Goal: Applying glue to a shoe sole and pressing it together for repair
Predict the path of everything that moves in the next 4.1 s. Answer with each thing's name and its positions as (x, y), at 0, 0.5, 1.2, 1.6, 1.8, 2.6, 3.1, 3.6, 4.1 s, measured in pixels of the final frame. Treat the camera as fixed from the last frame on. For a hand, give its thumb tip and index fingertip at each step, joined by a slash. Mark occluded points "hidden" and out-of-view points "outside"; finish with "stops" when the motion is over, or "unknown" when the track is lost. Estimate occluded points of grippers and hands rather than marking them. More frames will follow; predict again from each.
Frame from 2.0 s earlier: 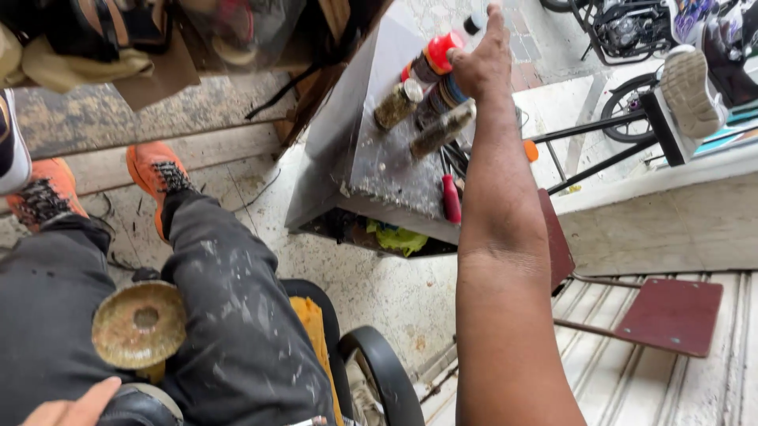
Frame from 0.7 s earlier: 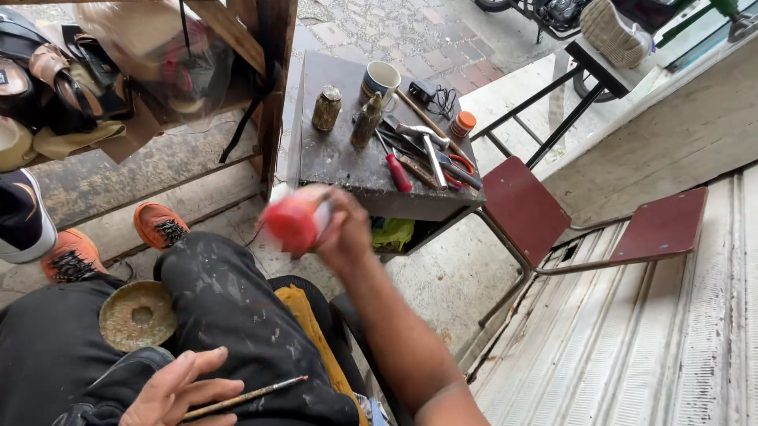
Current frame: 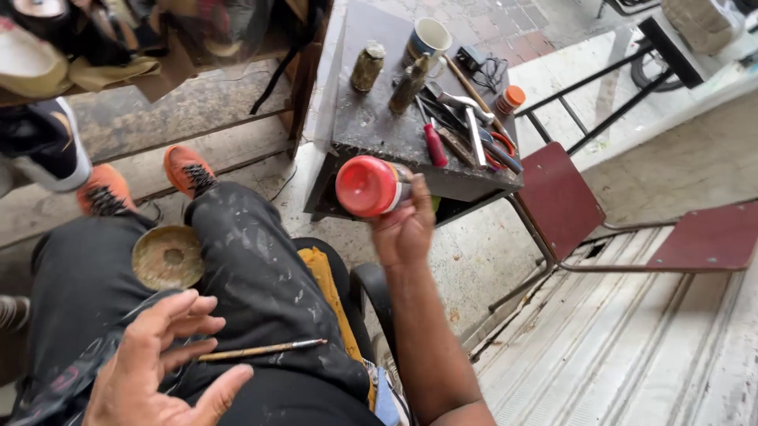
bottle of red liquid: (373, 187) (269, 226) (362, 160) (424, 157) (443, 158) (443, 157) (444, 157) (437, 157) (290, 209)
black bottle cap: hidden (282, 211) hidden hidden hidden hidden hidden hidden (342, 171)
left hand: (241, 371)/(188, 284) (236, 388)/(189, 312) (270, 339)/(250, 269) (302, 250)/(304, 215) (303, 264)/(293, 234) (306, 258)/(289, 239) (292, 235)/(285, 236) (272, 241)/(272, 242) (275, 275)/(228, 204)
right hand: (415, 176)/(412, 154) (259, 271)/(280, 209) (391, 172)/(346, 171) (444, 174)/(401, 170) (460, 176)/(420, 171) (463, 174)/(430, 166) (465, 174)/(427, 169) (462, 177)/(420, 158) (285, 232)/(362, 157)

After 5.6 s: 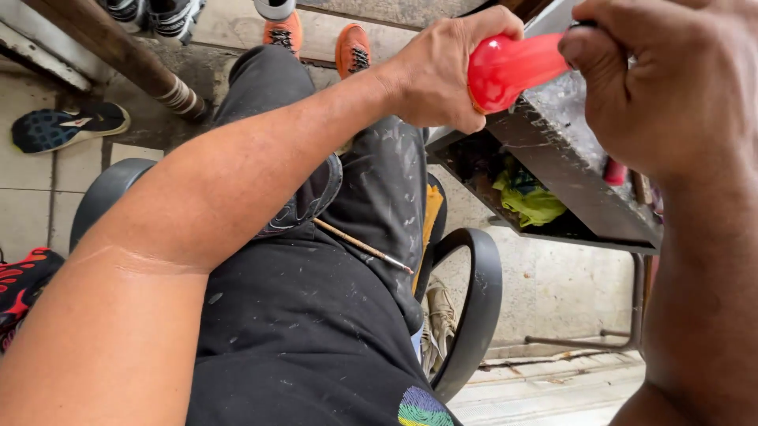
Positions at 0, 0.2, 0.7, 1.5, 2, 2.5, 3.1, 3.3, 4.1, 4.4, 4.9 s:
bottle of red liquid: (503, 70) (485, 58) (444, 85) (441, 104) (439, 106) (430, 86) (403, 69) (414, 68) (453, 103) (441, 110) (428, 95)
black bottle cap: (582, 28) (553, 16) (496, 64) (503, 75) (514, 73) (592, 90) (592, 132) stops
round crusty yellowish dish: (343, 143) (343, 143) (343, 143) (343, 143) (343, 143) (343, 143) (343, 143) (343, 143) (335, 122) (337, 118) (362, 92)
left hand: (474, 121)/(513, 56) (460, 110)/(493, 42) (431, 121)/(454, 75) (430, 142)/(453, 87) (428, 148)/(452, 91) (422, 128)/(436, 66) (406, 116)/(415, 52) (418, 115)/(425, 50) (327, 99)/(348, 93) (322, 81)/(345, 91) (335, 50)/(369, 57)
right hand: (580, 31)/(573, 47) (552, 32)/(563, 9) (501, 49)/(499, 63) (488, 85)/(504, 47) (512, 90)/(520, 51) (588, 101)/(611, 86) (589, 145)/(627, 121) (586, 132)/(631, 111) (430, 126)/(466, 83) (422, 130)/(443, 94) (418, 117)/(422, 66)

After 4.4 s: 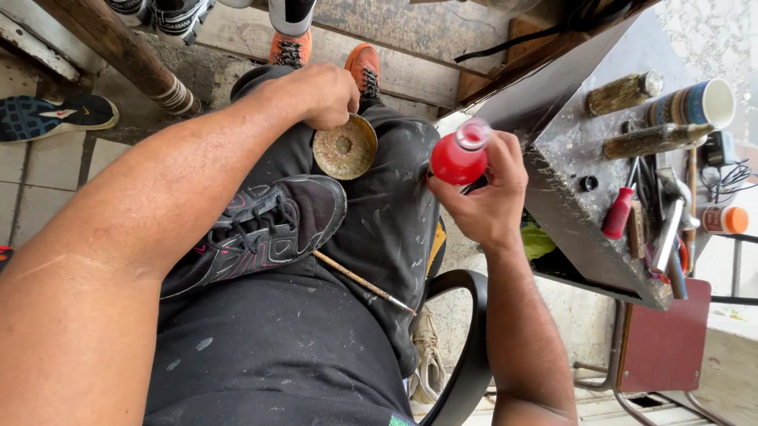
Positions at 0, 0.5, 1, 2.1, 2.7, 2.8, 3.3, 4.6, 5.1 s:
bottle of red liquid: (459, 157) (446, 138) (446, 132) (445, 135) (484, 121) (478, 127) (449, 157) (486, 212) (485, 192)
round crusty yellowish dish: (345, 146) (379, 129) (380, 138) (382, 140) (383, 137) (383, 136) (374, 124) (343, 144) (341, 140)
left hand: (332, 107)/(355, 118) (354, 82)/(387, 91) (353, 91)/(380, 112) (361, 96)/(389, 105) (376, 101)/(387, 101) (375, 99)/(387, 101) (366, 83)/(381, 88) (333, 110)/(349, 124) (438, 238)/(469, 128)
right hand: (437, 175)/(463, 142) (433, 159)/(443, 110) (453, 162)/(443, 108) (449, 162)/(446, 107) (447, 163)/(490, 99) (444, 161)/(480, 117) (432, 184)/(441, 125) (463, 228)/(497, 190) (460, 226)/(527, 166)

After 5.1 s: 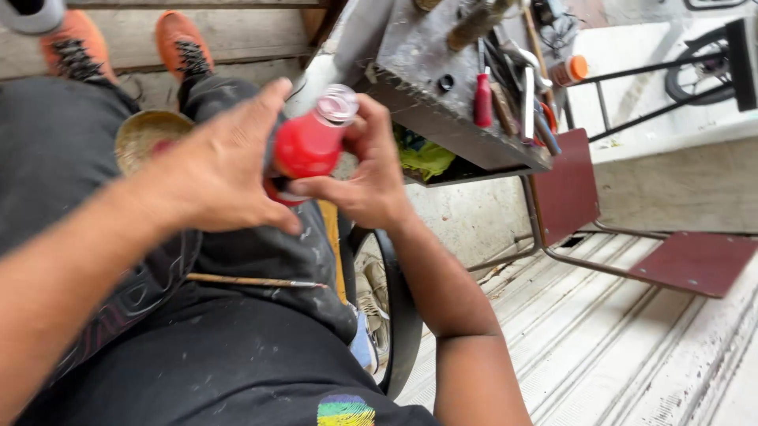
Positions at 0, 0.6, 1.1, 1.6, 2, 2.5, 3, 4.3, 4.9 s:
black bottle cap: (445, 83) (447, 78) (368, 116) (332, 122) (332, 128) (341, 126) (346, 127) (362, 128) (362, 120)
left hand: (294, 211)/(274, 80) (306, 184)/(292, 122) (306, 188)/(294, 129) (296, 189)/(294, 126) (295, 190)/(294, 134) (292, 192)/(295, 137) (286, 188)/(292, 137) (290, 189)/(295, 140) (289, 183)/(295, 139)
right hand: (298, 192)/(337, 100) (443, 84)/(462, 69) (367, 130)/(373, 94) (331, 128)/(322, 115) (332, 134)/(322, 130) (334, 140)/(332, 118) (342, 142)/(345, 125) (360, 149)/(364, 128) (352, 128)/(361, 115)

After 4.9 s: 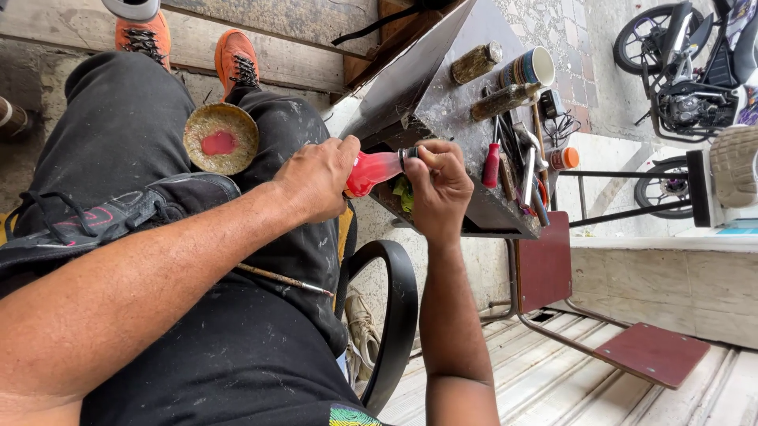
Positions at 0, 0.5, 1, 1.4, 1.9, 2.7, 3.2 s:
bottle of red liquid: (361, 173) (362, 172) (362, 171) (361, 168) (378, 209) stops
black bottle cap: (413, 159) (415, 159) (411, 154) (411, 148) (451, 185) (445, 173) (451, 172)
left hand: (332, 196)/(349, 161) (333, 197)/(349, 162) (332, 195)/(344, 162) (337, 193)/(348, 156) (358, 250)/(378, 200) (365, 248)/(381, 194) (367, 251)/(387, 195)
right hand: (408, 162)/(415, 154) (417, 174)/(426, 153) (404, 156)/(415, 151) (409, 158)/(418, 136) (452, 204)/(462, 183) (452, 189)/(458, 164) (457, 191)/(464, 168)

